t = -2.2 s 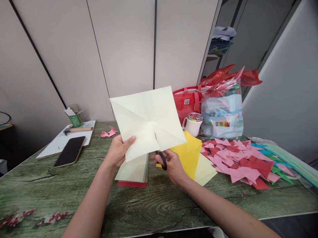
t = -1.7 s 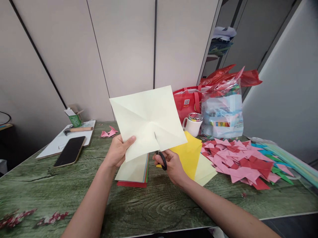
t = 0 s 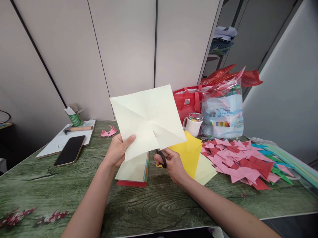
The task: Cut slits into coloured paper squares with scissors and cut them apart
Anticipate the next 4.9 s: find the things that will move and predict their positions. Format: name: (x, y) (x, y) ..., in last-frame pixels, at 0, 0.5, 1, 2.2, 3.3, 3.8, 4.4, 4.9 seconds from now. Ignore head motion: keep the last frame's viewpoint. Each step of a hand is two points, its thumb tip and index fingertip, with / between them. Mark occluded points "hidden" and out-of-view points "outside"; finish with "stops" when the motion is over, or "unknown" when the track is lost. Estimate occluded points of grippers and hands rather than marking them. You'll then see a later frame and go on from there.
pale yellow paper sheet: (148, 120) (140, 119) (141, 120) (155, 127) (156, 127) (156, 127) (147, 136) (150, 139)
black-handled scissors: (160, 152) (159, 156) (163, 152) (165, 158) (166, 158) (166, 159) (164, 164) (165, 163)
left hand: (137, 137)/(138, 133) (134, 135)/(134, 132) (133, 135)/(133, 133) (144, 142)/(145, 138) (145, 142)/(146, 138) (145, 142)/(146, 138) (137, 136)/(138, 131) (139, 138)/(139, 133)
right hand: (155, 156)/(158, 157) (155, 160)/(155, 152) (163, 156)/(154, 145) (155, 159)/(154, 150) (157, 158)/(155, 151) (158, 158)/(155, 152) (153, 163)/(152, 154) (153, 162)/(152, 150)

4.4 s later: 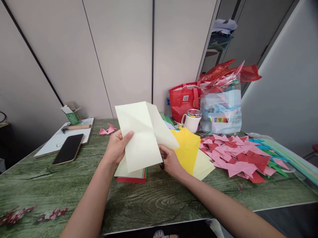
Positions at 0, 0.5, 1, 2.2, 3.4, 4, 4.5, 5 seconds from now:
pale yellow paper sheet: (145, 134) (147, 136) (147, 136) (148, 136) (149, 138) stops
left hand: (135, 133)/(136, 128) (137, 135)/(137, 130) (137, 135)/(136, 127) (137, 135)/(137, 128) (139, 138)/(139, 132) stops

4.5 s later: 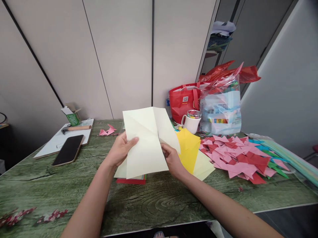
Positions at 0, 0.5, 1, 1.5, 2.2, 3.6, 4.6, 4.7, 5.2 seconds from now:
pale yellow paper sheet: (151, 139) (150, 139) (150, 139) (148, 143) (145, 147) (147, 148) stops
black-handled scissors: hidden hidden (164, 152) (164, 149) (160, 157) (161, 157) (161, 154) stops

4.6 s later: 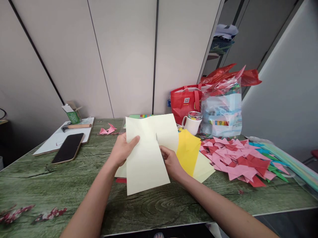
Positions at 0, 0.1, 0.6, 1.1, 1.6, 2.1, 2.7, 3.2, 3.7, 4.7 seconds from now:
pale yellow paper sheet: (150, 149) (150, 149) (150, 149) (150, 149) (150, 149) (152, 151) (152, 151) (152, 152) (152, 152) (152, 155)
black-handled scissors: (162, 154) (162, 154) (162, 154) (162, 154) (163, 154) (164, 151) (164, 151) (164, 151) (164, 151) (166, 146)
left hand: (141, 137)/(141, 135) (141, 137)/(141, 135) (141, 137)/(141, 135) (141, 137)/(141, 135) (141, 138)/(142, 136) (144, 139)/(144, 138) (144, 140)/(144, 139) (144, 140)/(144, 139) (144, 140)/(145, 139) (147, 142)/(147, 142)
right hand: (153, 159)/(150, 149) (153, 160)/(150, 149) (154, 158)/(151, 150) (154, 158)/(151, 151) (153, 158)/(151, 150) (156, 154)/(154, 145) (156, 155)/(154, 147) (156, 155)/(154, 147) (156, 155)/(154, 148) (157, 152)/(156, 144)

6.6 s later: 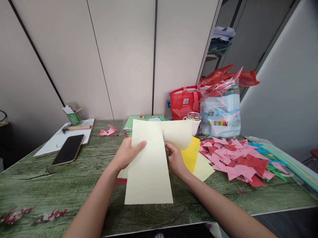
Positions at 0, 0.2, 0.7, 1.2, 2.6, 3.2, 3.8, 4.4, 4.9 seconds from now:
pale yellow paper sheet: (152, 156) (152, 156) (152, 156) (152, 161) (152, 160) (152, 160) (153, 164) stops
left hand: (147, 142)/(147, 143) (147, 142)/(147, 142) (147, 142)/(148, 142) (149, 145)/(149, 145) (149, 144)/(149, 144) (149, 144)/(150, 144) (151, 146)/(152, 146) stops

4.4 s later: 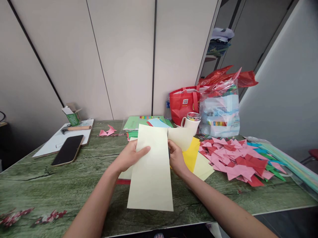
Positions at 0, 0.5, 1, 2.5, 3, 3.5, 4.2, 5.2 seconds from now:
pale yellow paper sheet: (153, 163) (153, 164) (154, 164) (154, 164) (146, 157) (145, 158) (149, 166) (150, 166)
black-handled scissors: (169, 150) (170, 151) (169, 152) (169, 151) (167, 146) (174, 143) (169, 152) (171, 144)
left hand: (152, 148)/(154, 146) (150, 146)/(152, 145) (149, 147)/(152, 145) (150, 146)/(153, 143) (144, 143)/(147, 144) (144, 143)/(147, 145) (148, 149)/(150, 151) (148, 148)/(151, 152)
right hand: (160, 149)/(160, 143) (159, 150)/(158, 142) (159, 150)/(156, 142) (159, 149)/(157, 144) (162, 145)/(161, 147) (167, 142)/(167, 139) (160, 151)/(158, 144) (165, 144)/(167, 144)

